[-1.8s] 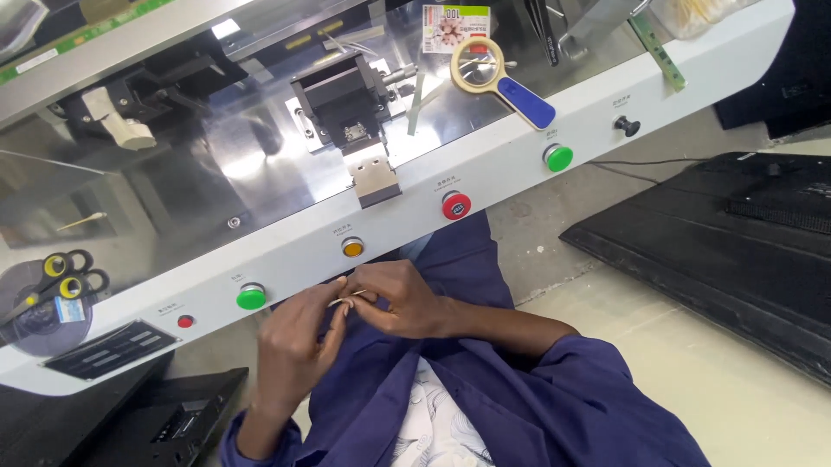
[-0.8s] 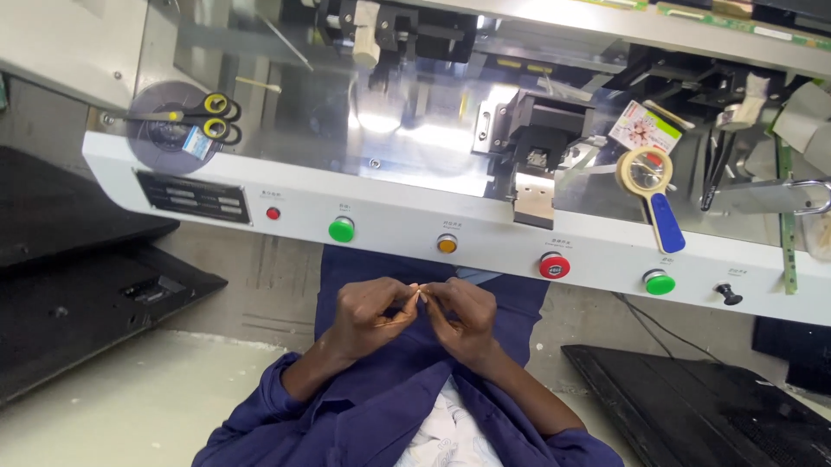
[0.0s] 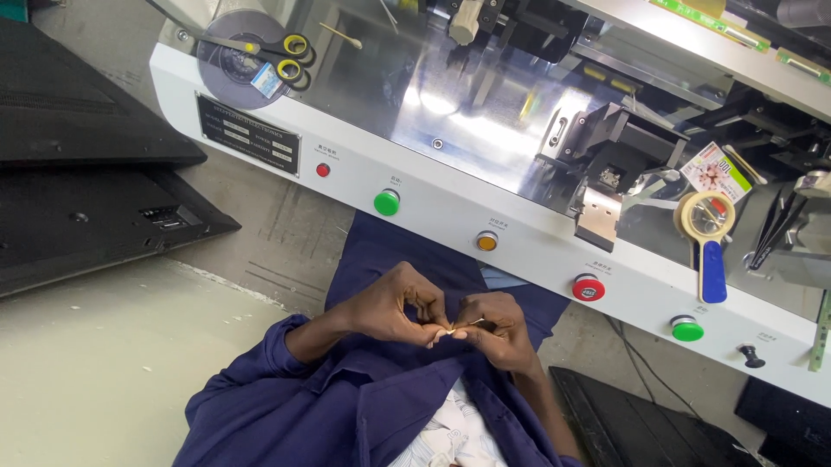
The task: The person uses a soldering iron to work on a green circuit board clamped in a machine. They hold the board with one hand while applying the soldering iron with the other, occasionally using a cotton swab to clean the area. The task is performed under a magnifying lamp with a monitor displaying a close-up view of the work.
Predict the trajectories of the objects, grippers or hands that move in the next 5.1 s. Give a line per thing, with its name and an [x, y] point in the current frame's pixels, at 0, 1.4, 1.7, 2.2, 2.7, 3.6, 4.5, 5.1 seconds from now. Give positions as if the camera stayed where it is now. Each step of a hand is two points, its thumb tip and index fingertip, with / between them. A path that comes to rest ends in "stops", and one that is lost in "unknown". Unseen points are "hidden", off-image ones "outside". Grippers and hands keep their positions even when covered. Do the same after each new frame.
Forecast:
wooden cotton swab: [460, 327] [499, 261] [523, 269] [634, 270] [777, 84] [688, 51] hidden hidden
left hand: [443, 331]/[437, 333] [493, 264]/[502, 252] [507, 250]/[509, 250] [634, 199]/[633, 191] [676, 10]/[691, 0] [681, 52]/[684, 42] [659, 4]/outside [657, 21]/[673, 12]
right hand: [454, 324]/[456, 332] [512, 265]/[492, 261] [509, 270]/[505, 257] [642, 285]/[653, 280] [777, 102]/[793, 94] [675, 72]/[692, 51] [715, 66]/[721, 33] [706, 63]/[719, 33]

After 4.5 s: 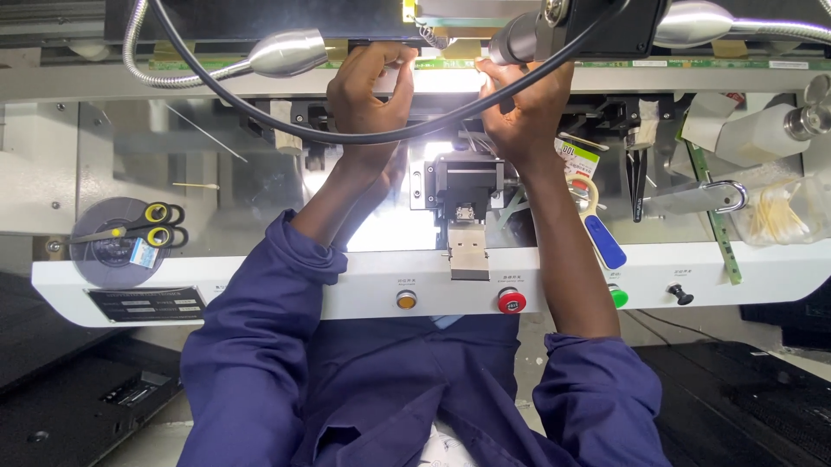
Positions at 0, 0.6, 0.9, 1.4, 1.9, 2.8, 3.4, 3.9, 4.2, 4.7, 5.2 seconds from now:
left hand: [409, 67]/[411, 57] [421, 74]/[424, 67] [422, 79]/[426, 71] [430, 83]/[432, 77] [444, 85]/[445, 77] [423, 65]/[430, 61] [435, 68]/[443, 54] [434, 68]/[439, 57] [433, 69]/[443, 55] [427, 71]/[425, 84] [422, 77]/[416, 91]
right hand: [486, 87]/[475, 64] [480, 86]/[474, 64] [483, 85]/[472, 63] [481, 85]/[470, 64] [481, 87]/[471, 66] [484, 87]/[472, 65] [485, 88]/[478, 65] [484, 86]/[475, 65] [489, 84]/[478, 60] [491, 83]/[484, 84] [558, 104]/[540, 90]

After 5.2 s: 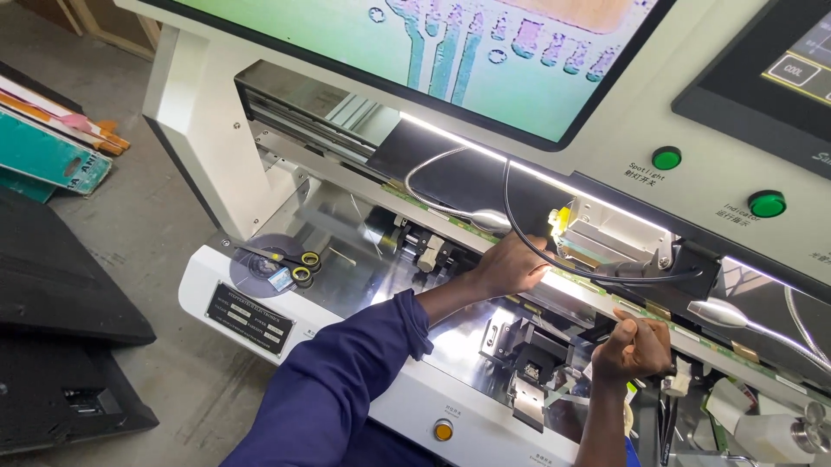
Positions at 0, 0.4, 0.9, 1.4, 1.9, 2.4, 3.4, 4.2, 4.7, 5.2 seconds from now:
wooden cotton swab: hidden hidden hidden [572, 278] [572, 295] [571, 314] [575, 272] [562, 269] [559, 267] [572, 272]
left hand: [544, 264]/[536, 270] [547, 268]/[539, 272] [541, 251]/[549, 256] [554, 273]/[560, 272] [543, 288]/[559, 273] [549, 326]/[590, 308] [541, 259]/[560, 253] [542, 260]/[554, 259] stops
right hand: [632, 322]/[618, 308] [626, 317]/[611, 308] [612, 293]/[599, 295] [574, 296]/[569, 286] [570, 310]/[575, 295] [563, 325]/[563, 318] [576, 292]/[577, 287] [563, 288]/[565, 287] [558, 287]/[561, 285] [574, 292]/[578, 291]

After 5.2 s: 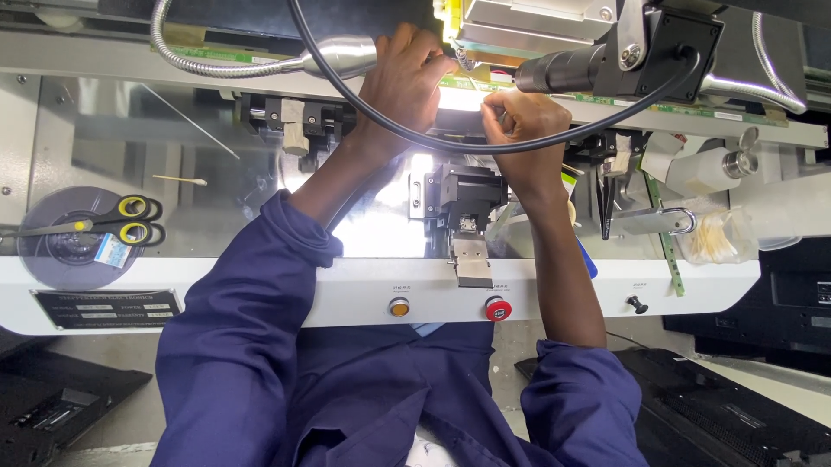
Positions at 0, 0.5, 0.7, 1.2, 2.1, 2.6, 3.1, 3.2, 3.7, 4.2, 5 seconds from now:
wooden cotton swab: [475, 84] [486, 88] [494, 88] [514, 109] [522, 218] [519, 220] [519, 220] [519, 220] hidden hidden hidden
left hand: [431, 75]/[447, 67] [429, 79]/[460, 69] [429, 79]/[458, 71] [424, 79]/[453, 72] [421, 80]/[434, 63] [420, 81]/[434, 67] [422, 75]/[429, 66] [417, 71]/[428, 70] [414, 68]/[429, 65] [413, 74]/[426, 70] [410, 66]/[424, 64]
right hand: [485, 108]/[490, 106] [495, 111]/[497, 104] [498, 112]/[501, 107] [518, 133]/[518, 123] [536, 226]/[538, 213] [543, 174]/[544, 162] [515, 96]/[516, 77] [517, 91]/[515, 92] [516, 74]/[516, 95] [509, 80]/[500, 76] [503, 77]/[494, 67]

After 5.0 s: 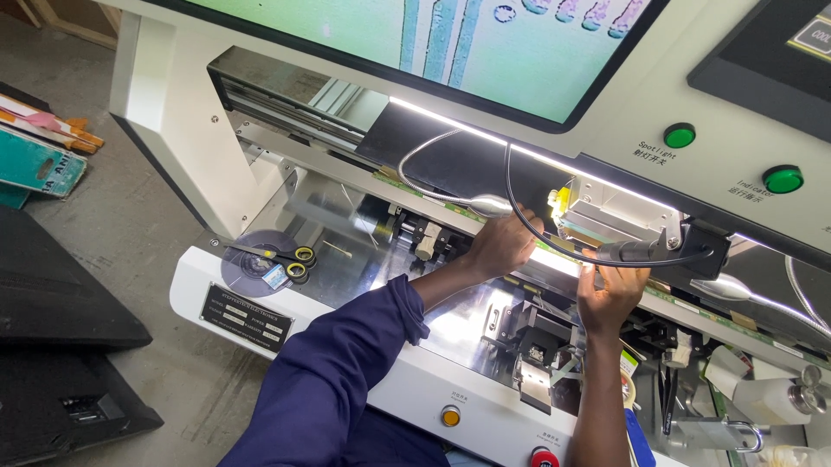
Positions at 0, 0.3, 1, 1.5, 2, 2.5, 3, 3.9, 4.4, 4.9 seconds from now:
left hand: [527, 232]/[537, 233] [526, 225]/[535, 231] [528, 235]/[538, 232] [528, 232]/[540, 230] [525, 230]/[534, 232] [541, 260]/[528, 270] [537, 256]/[544, 247] [537, 255]/[541, 249] [535, 276]/[526, 282] [534, 255]/[549, 240]
right hand: [590, 259]/[585, 251] [587, 255]/[582, 246] [565, 257]/[564, 244] [566, 259]/[564, 245] [568, 257]/[560, 252] [566, 258]/[558, 254] [567, 259]/[561, 257] [572, 263]/[566, 254] [572, 263]/[566, 254] [564, 262]/[561, 252]

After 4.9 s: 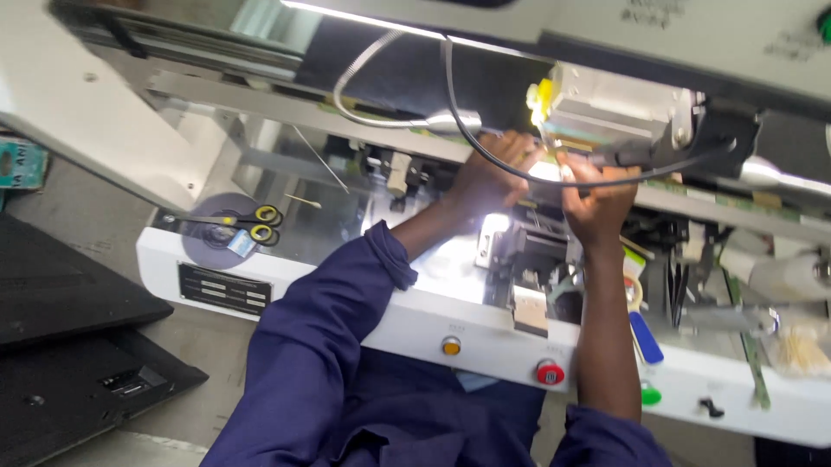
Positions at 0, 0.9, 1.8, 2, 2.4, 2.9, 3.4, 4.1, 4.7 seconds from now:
right hand: [563, 170]/[558, 159] [570, 168]/[567, 149] [602, 173]/[626, 148] [598, 171]/[614, 152] [599, 166]/[608, 157] [600, 164]/[609, 155] [598, 163]/[612, 147] [593, 162]/[606, 149] [598, 155]/[604, 160]

